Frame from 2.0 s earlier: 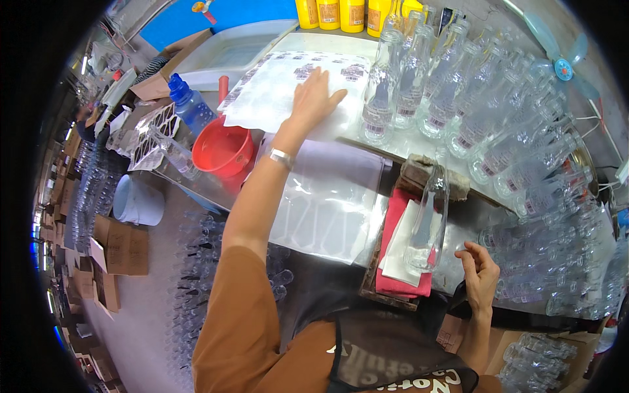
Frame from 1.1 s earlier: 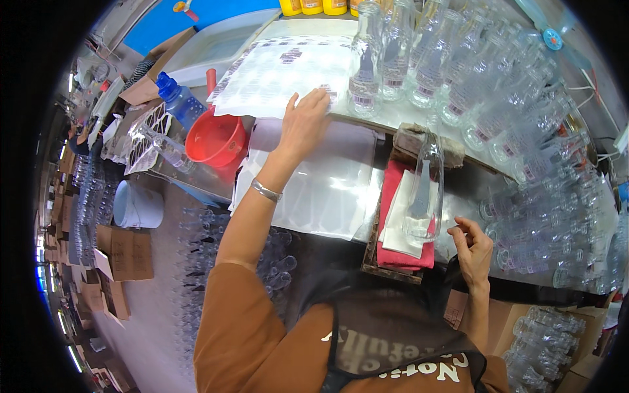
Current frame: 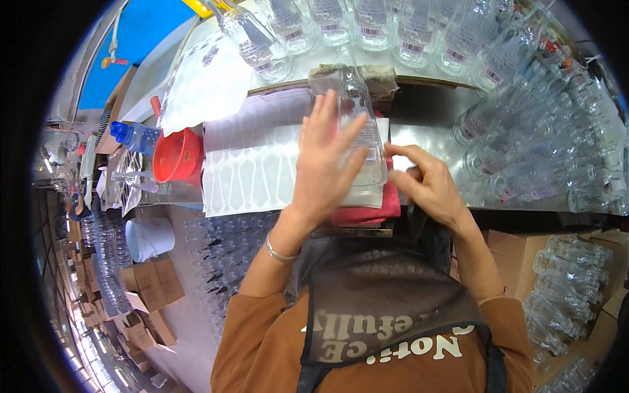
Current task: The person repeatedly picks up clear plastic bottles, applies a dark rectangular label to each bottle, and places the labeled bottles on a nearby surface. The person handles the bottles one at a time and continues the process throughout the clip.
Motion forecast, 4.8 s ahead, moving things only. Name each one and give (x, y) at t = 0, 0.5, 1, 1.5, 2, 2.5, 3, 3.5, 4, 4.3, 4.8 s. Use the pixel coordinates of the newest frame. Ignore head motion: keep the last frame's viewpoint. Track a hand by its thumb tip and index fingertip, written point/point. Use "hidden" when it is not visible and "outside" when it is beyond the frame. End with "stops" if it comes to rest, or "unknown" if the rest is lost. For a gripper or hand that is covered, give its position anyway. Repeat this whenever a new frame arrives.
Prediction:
clear bottle: (360, 128) (362, 130) (362, 133) (363, 130) (361, 133) (359, 115) (360, 130) (357, 131) (356, 126) (352, 134) (398, 169)
black scraper card: (415, 218) (406, 195) (403, 194) (431, 153) (379, 129) (377, 120) (376, 111) (377, 157) (355, 186) (396, 195) (501, 194)
clear barcode label: (362, 138) (363, 141) (365, 141) (366, 140) (367, 151) (364, 146) (361, 141) (358, 137) (357, 131) (354, 144) (483, 186)
left hand: (365, 158)/(366, 121) (352, 148)/(351, 114) (360, 153)/(354, 116) (359, 151)/(353, 115) (358, 153)/(349, 113) (368, 189)/(320, 132) (362, 193)/(314, 132) (358, 194)/(315, 135) (339, 186)/(306, 131) (342, 125)/(324, 100) (388, 188)/(361, 117)
right hand: (391, 175)/(388, 146) (382, 142)/(380, 132) (376, 145)/(379, 130) (438, 116)/(421, 122) (388, 115)/(382, 91) (347, 168)/(341, 156) (378, 124)/(370, 111) (392, 164)/(385, 146) (363, 170)/(365, 156) (389, 189)/(380, 171) (417, 148)/(418, 118)

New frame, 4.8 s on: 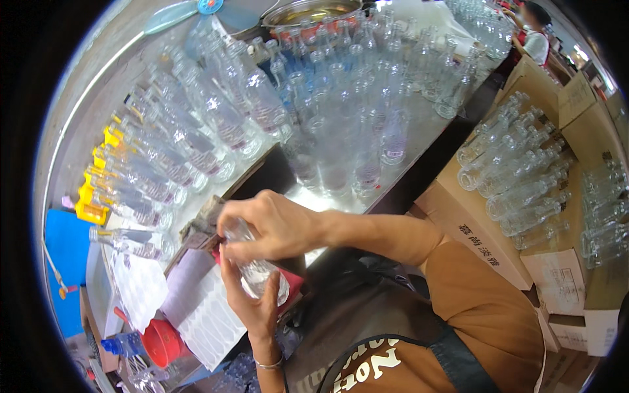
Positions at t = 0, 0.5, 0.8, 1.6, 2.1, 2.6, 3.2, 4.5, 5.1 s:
clear bottle: (255, 263) (441, 131) (417, 106) hidden hidden hidden hidden hidden hidden
clear bottle: (455, 88) (455, 88) (455, 88) (460, 111) (237, 250) stops
black scraper card: (352, 196) (410, 134) (433, 109) (477, 130) (288, 245) (312, 279) hidden (328, 262) (233, 254)
clear barcode label: (330, 209) (439, 147) (415, 120) hidden hidden hidden hidden hidden hidden
white cover sheet: (204, 309) (204, 309) (204, 309) (204, 309) (204, 309) (204, 309) (204, 309) (150, 297) (178, 273)
left hand: (274, 272)/(220, 248) (274, 272)/(239, 243) (272, 267)/(244, 241) (274, 271)/(258, 247) (243, 263)/(233, 239) (241, 273)/(224, 259) (241, 270)/(237, 257) (143, 302)/(138, 300) (176, 291)/(141, 282)
right hand: (234, 254)/(234, 228) (434, 100)/(444, 89) (414, 77)/(426, 72) (467, 79)/(471, 69) (243, 219)/(231, 190) (265, 265)/(259, 248) (274, 265)/(258, 243) (291, 243)/(283, 236) (189, 235)/(190, 229)

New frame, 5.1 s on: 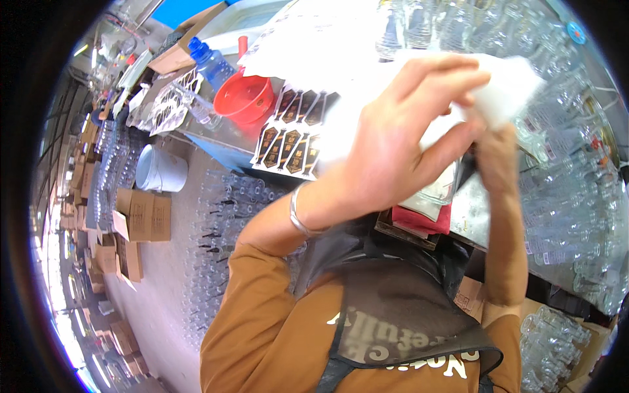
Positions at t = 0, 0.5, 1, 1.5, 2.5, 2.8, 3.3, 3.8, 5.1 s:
clear bottle: (439, 182) (439, 182) (439, 182) (439, 182) (439, 182) (439, 182) (474, 137) (473, 137) (467, 150)
black scraper card: (470, 162) (623, 233) (584, 253) (567, 232) (494, 234) (482, 220) (458, 204) (456, 204) (456, 228)
black tie-shaped label: (297, 157) (297, 157) (297, 157) (297, 157) (401, 153) (447, 154) (439, 168) (437, 168) (438, 158)
left hand: (463, 120)/(475, 73) (260, 136)/(252, 127) (251, 87)/(248, 96) (292, 120)/(291, 140) (425, 125)/(425, 120) (445, 187)/(441, 180) (439, 168)/(451, 133) (436, 166)/(448, 133) (430, 173)/(424, 138)
right hand: (476, 109)/(466, 102) (628, 189)/(625, 170) (602, 207)/(602, 189) (593, 185)/(587, 169) (509, 183)/(501, 173) (485, 171)/(475, 167) (451, 151)/(453, 139) (449, 152)/(452, 137) (447, 177)/(453, 156)

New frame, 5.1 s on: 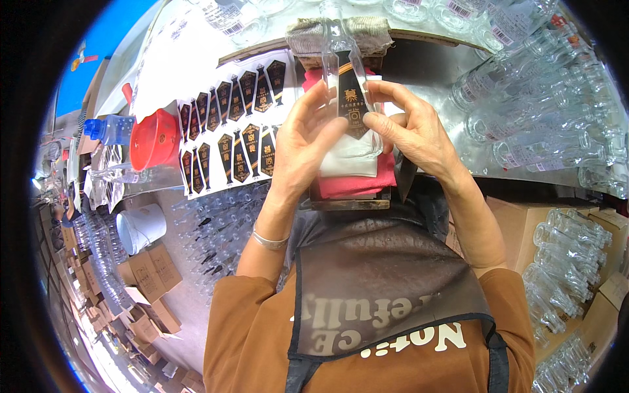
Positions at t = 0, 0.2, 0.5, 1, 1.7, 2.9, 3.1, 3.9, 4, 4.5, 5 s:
black scraper card: (405, 175) (405, 175) (405, 175) (412, 120) (362, 26) (382, 26) (403, 57) (392, 102) (390, 100) (386, 46) (354, 21)
right hand: (367, 120)/(369, 88) (367, 119)/(369, 87) (368, 120)/(368, 89) (430, 89)/(412, 92) (354, 28)/(344, 9) (388, 17)/(380, 2) (415, 35)/(397, 27) (347, 46)/(356, 72) (345, 46)/(356, 72) (389, 37)/(381, 20) (357, 12)/outside

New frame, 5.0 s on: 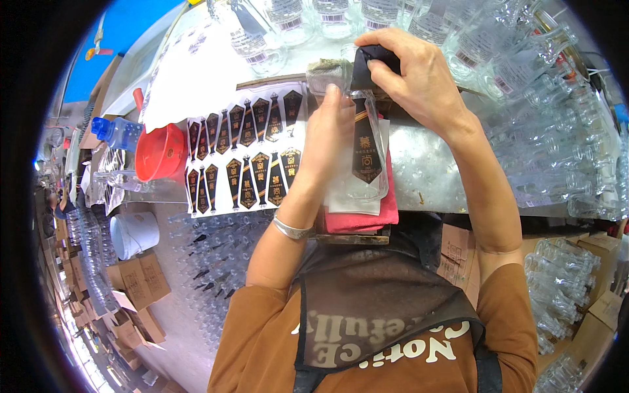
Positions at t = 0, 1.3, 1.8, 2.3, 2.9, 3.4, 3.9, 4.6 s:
black scraper card: (371, 67) (396, 143) (400, 144) (383, 66) (361, 96) (393, 166) (421, 220) (433, 208)
left hand: (332, 85)/(355, 101) (341, 85)/(356, 103) (339, 88)/(359, 102) (314, 121)/(325, 118) (317, 148)/(314, 127) (364, 199)/(328, 135) (377, 195)/(334, 129) (222, 50)/(202, 47)
right hand: (375, 59)/(362, 41) (363, 93)/(367, 113) (365, 94)/(368, 117) (384, 67)/(375, 48) (367, 120)/(357, 109) (392, 172)/(386, 157) (397, 158)/(385, 158) (426, 159)/(429, 148)

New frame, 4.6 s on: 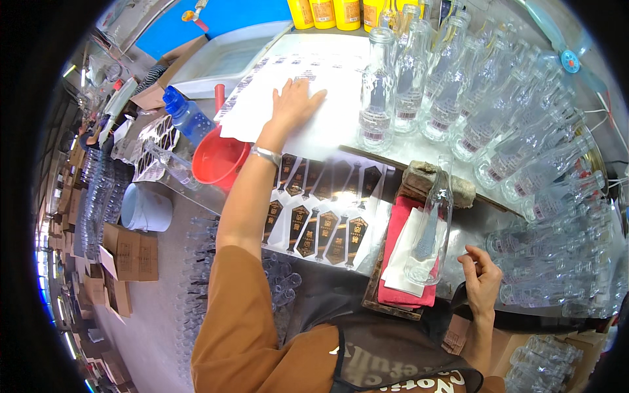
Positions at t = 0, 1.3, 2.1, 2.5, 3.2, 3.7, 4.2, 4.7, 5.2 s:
black scraper card: (459, 298) (453, 310) (446, 285) (439, 285) (447, 279) (468, 226) (435, 215) (468, 200) (431, 275)
clear barcode label: (307, 77) (337, 138) (438, 242) (432, 236) (433, 243) (435, 244) (433, 245) (432, 241) (425, 237)
left hand: (325, 96)/(305, 82) (332, 147)/(335, 140) (427, 253)/(442, 225) (421, 246)/(437, 216) (424, 250)/(436, 219) (424, 251)/(435, 216) (420, 275)/(403, 207) (417, 280)/(398, 212) (406, 278)/(398, 217)
right hand: (466, 259)/(469, 249) (460, 274)/(463, 263) (447, 243)/(443, 229) (435, 246)/(435, 224) (458, 232)/(445, 227) (465, 229)/(467, 211) (438, 226)/(438, 220) (451, 225)/(454, 214) (444, 269)/(445, 257)

